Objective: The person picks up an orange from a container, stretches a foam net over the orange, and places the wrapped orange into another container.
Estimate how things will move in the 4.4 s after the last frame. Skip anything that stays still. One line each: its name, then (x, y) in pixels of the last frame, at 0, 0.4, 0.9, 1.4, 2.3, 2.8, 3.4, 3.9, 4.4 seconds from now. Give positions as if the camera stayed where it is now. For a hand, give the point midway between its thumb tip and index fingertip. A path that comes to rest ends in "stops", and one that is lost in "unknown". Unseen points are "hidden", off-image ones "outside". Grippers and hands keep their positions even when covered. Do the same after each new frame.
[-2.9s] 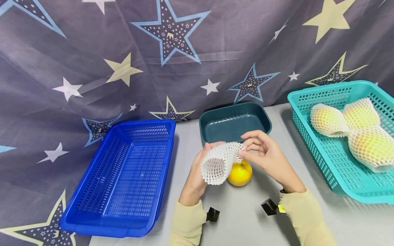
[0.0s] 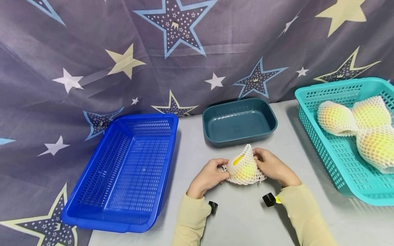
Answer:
orange: (243, 169) (243, 169) (243, 169) (242, 169) (242, 168) (241, 155) (242, 148) (242, 148) (240, 152)
white foam net sleeve: (245, 167) (246, 167) (244, 169) (243, 170) (243, 169) (241, 151) (241, 143) (242, 141) (239, 144)
left hand: (225, 169) (225, 167) (223, 167) (231, 170) (235, 169) (230, 159) (231, 152) (229, 146) (225, 148)
right hand: (246, 157) (246, 157) (247, 157) (245, 166) (238, 170) (239, 154) (242, 146) (240, 146) (237, 146)

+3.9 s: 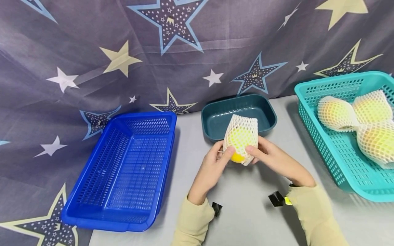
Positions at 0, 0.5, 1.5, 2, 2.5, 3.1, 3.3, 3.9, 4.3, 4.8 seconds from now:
orange: (240, 146) (238, 150) (244, 148) (243, 150) (240, 153) (238, 155) (241, 160) (244, 162) (245, 153) (251, 152)
white foam net sleeve: (241, 139) (237, 142) (244, 139) (243, 141) (239, 145) (238, 150) (240, 156) (244, 161) (244, 150) (251, 150)
left hand: (227, 144) (224, 146) (228, 149) (235, 153) (233, 153) (227, 150) (232, 156) (236, 162) (234, 155) (238, 153)
right hand: (238, 144) (235, 144) (240, 140) (238, 141) (235, 145) (234, 149) (234, 156) (239, 164) (240, 150) (245, 147)

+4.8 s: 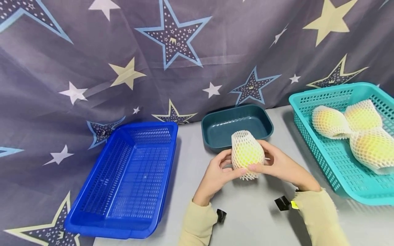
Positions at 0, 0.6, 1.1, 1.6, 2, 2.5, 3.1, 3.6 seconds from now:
orange: (248, 157) (304, 156) (344, 152) (358, 139) (347, 150) (336, 153) stops
white foam net sleeve: (247, 154) (303, 153) (342, 150) (357, 138) (345, 149) (335, 152) stops
left hand: (236, 158) (287, 157) (319, 159) (321, 164) stops
right hand: (243, 153) (295, 144) (337, 140) (352, 137) (341, 143) (332, 145) (339, 145) unknown

